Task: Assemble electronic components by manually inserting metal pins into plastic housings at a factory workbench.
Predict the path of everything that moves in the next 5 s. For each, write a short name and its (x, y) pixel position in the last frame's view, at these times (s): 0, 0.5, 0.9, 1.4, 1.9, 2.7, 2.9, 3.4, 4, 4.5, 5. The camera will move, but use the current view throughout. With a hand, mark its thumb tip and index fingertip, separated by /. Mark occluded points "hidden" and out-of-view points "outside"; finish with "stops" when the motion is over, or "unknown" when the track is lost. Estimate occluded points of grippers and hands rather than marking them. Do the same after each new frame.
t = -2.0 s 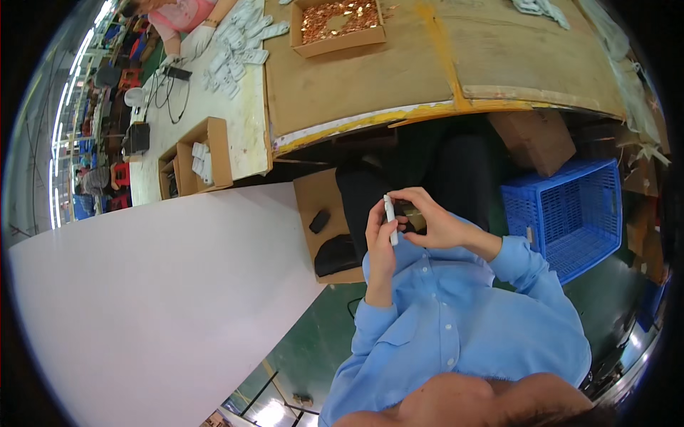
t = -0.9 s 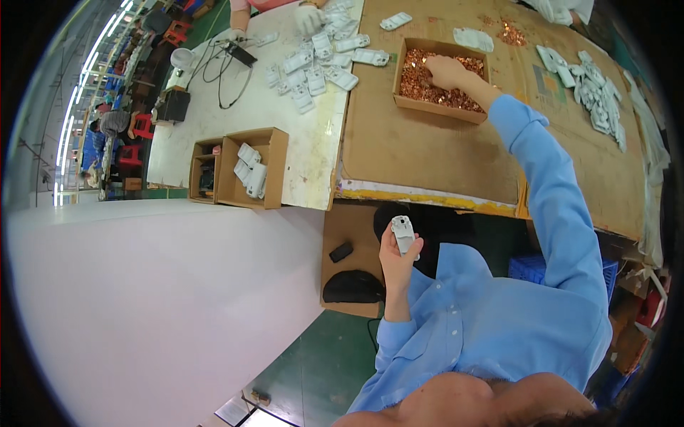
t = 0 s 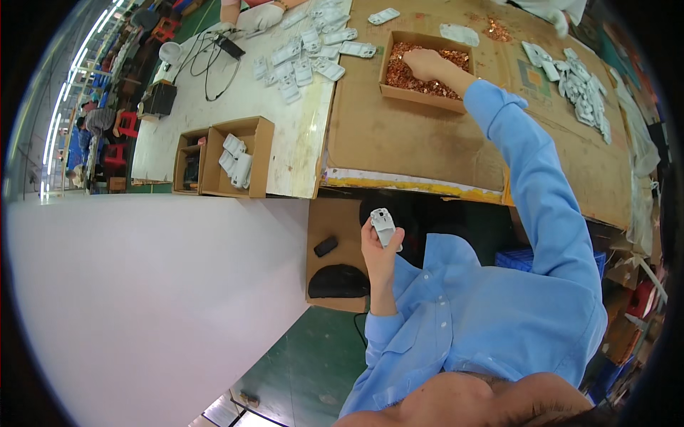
white plastic housing: (385, 228) (388, 233) (389, 230) (394, 231) (391, 225) (462, 269) (474, 282) (484, 284) (477, 284) (479, 285) (473, 276)
small copper pin: hidden hidden hidden hidden hidden (463, 245) (477, 258) (489, 270) (480, 272) (480, 279) hidden
left hand: (401, 231)/(377, 215) (405, 235)/(380, 217) (406, 235)/(382, 216) (411, 234)/(390, 216) (408, 225)/(397, 216) (448, 265)/(461, 236) (463, 277)/(474, 248) (481, 273)/(485, 264) (475, 275)/(478, 268) (473, 278)/(477, 266) (470, 274)/(474, 261)
right hand: (416, 70)/(415, 65) (416, 66)/(413, 62) (413, 70)/(411, 67) (416, 68)/(414, 64) (421, 66)/(424, 63) (465, 253)/(469, 250) (476, 266)/(484, 260) (489, 276)/(498, 268) (483, 276)/(491, 271) (487, 281)/(495, 275) (483, 273)/(491, 267)

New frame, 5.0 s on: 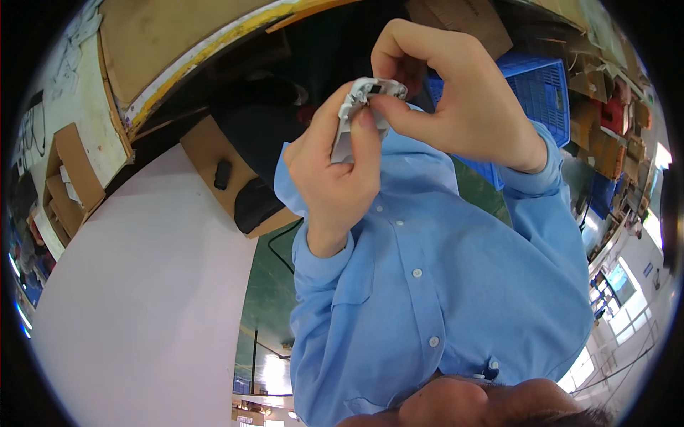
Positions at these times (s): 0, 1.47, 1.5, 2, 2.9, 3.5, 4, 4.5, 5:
white plastic housing: (361, 115) (74, 86) (71, 88) (61, 90) stops
white plastic housing: hidden hidden hidden (239, 1) (229, 98) (223, 97) (222, 99) (230, 104) (237, 99)
left hand: (365, 113)/(360, 87) (77, 87)/(67, 102) (74, 85)/(64, 101) (224, 16)/outside (214, 89)/(219, 80) (213, 87)/(217, 83) (210, 91)/(214, 85) (221, 93)/(226, 85) (230, 87)/(243, 76)

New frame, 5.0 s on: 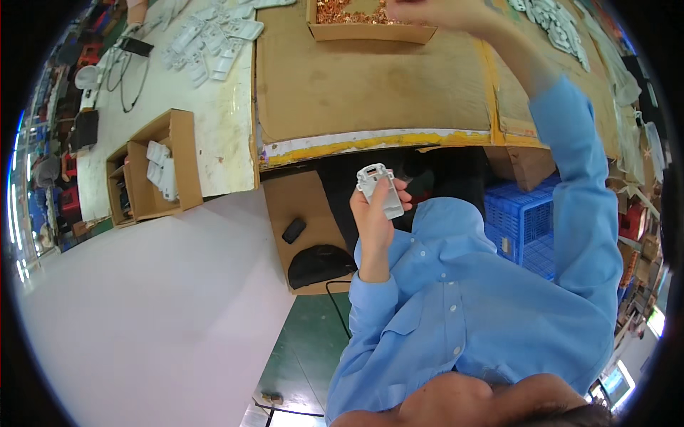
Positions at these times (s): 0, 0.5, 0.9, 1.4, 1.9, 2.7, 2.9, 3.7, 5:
white plastic housing: (379, 190) (458, 209) (474, 221) (476, 220) (482, 224) (479, 223) (479, 225) (478, 223) (453, 187)
small copper pin: hidden (465, 201) (475, 205) (477, 206) (478, 212) hidden hidden hidden hidden
left hand: (380, 179)/(388, 173) (452, 211)/(459, 189) (468, 229)/(475, 199) (475, 232)/(478, 201) (475, 227)/(480, 208) (471, 216)/(476, 210) (471, 217)/(476, 213) (473, 215)/(475, 206) (430, 189)/(429, 185)
right hand: (396, 17)/(396, 16) (475, 214)/(478, 211) (479, 218)/(483, 214) (479, 216)/(483, 212) (481, 217)/(490, 201) (482, 215)/(490, 205) (484, 216)/(492, 207) (486, 214)/(491, 205) (466, 180)/(468, 165)

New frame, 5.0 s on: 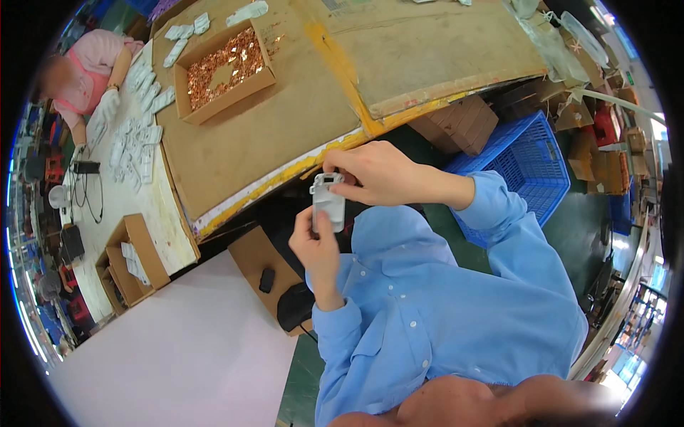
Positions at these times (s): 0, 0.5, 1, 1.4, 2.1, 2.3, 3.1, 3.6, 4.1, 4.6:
white plastic housing: (328, 201) (169, 192) (143, 175) (141, 169) stops
white plastic housing: hidden hidden hidden outside (333, 38) (290, 191) (280, 237) stops
left hand: (321, 210)/(322, 206) (165, 202)/(170, 205) (146, 181)/(144, 188) (156, 184)/(146, 191) (258, 217)/(267, 200) (273, 196)/(284, 179) (271, 228)/(275, 221) stops
right hand: (340, 189)/(339, 174) (392, 2)/outside outside outside (340, 51)/(342, 47) (327, 201)/(324, 195) (248, 58)/(249, 57) (248, 58)/(253, 55) (226, 59)/(231, 56) (238, 56)/(243, 48)

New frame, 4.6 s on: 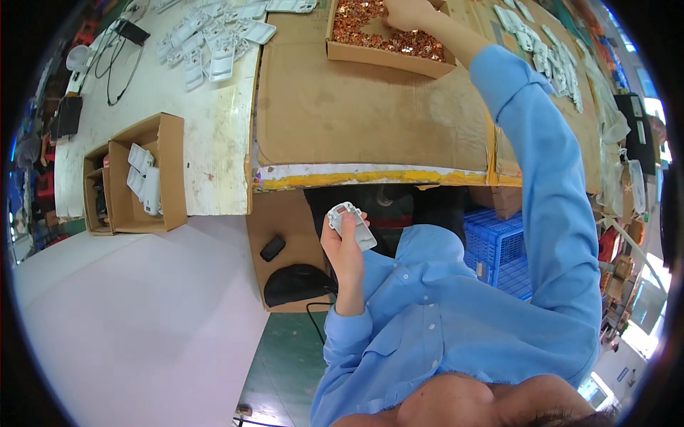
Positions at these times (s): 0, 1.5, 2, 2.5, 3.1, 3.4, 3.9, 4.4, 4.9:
white plastic housing: (353, 226) (373, 235) (427, 252) (436, 263) (426, 262) (425, 260) (429, 252) (443, 248) (446, 247)
left hand: (346, 213)/(349, 206) (372, 236)/(374, 208) (428, 253)/(439, 228) (437, 262)/(455, 236) (431, 262)/(446, 238) (432, 255)/(439, 233) (435, 248)/(436, 227) (446, 244)/(447, 226) (451, 243)/(451, 226)
right hand: (392, 19)/(398, 15) (389, 40)/(390, 37) (458, 244)/(458, 240) (459, 257)/(460, 256) (456, 259)/(457, 257) (458, 262)/(461, 256) (463, 248)/(471, 248) (456, 242)/(469, 229) (456, 239)/(470, 229)

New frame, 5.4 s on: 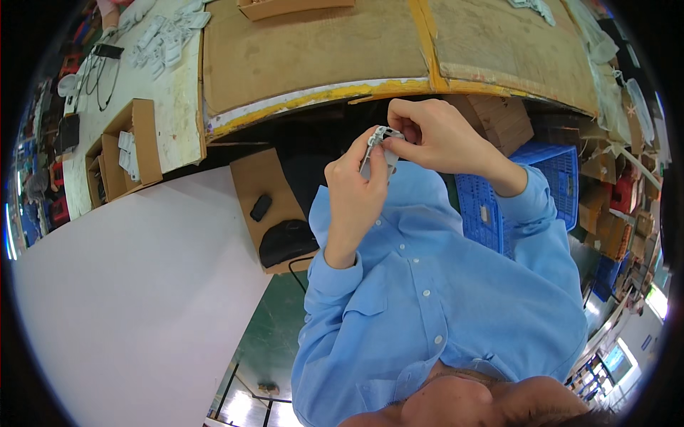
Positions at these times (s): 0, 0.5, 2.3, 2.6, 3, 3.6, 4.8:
white plastic housing: (381, 152) (379, 152) (375, 156) (375, 157) (374, 157) (379, 149) (152, 72)
left hand: (383, 145)/(383, 131) (382, 146)/(383, 132) (380, 153)/(379, 135) (380, 156)/(380, 139) (380, 156)/(379, 138) (380, 149)/(381, 133) (143, 69)/(140, 78)
right hand: (391, 145)/(405, 132) (388, 146)/(403, 134) (388, 149)/(396, 134) (388, 151)/(396, 135) (388, 151)/(396, 136) (388, 147)/(392, 130) (472, 80)/(469, 80)

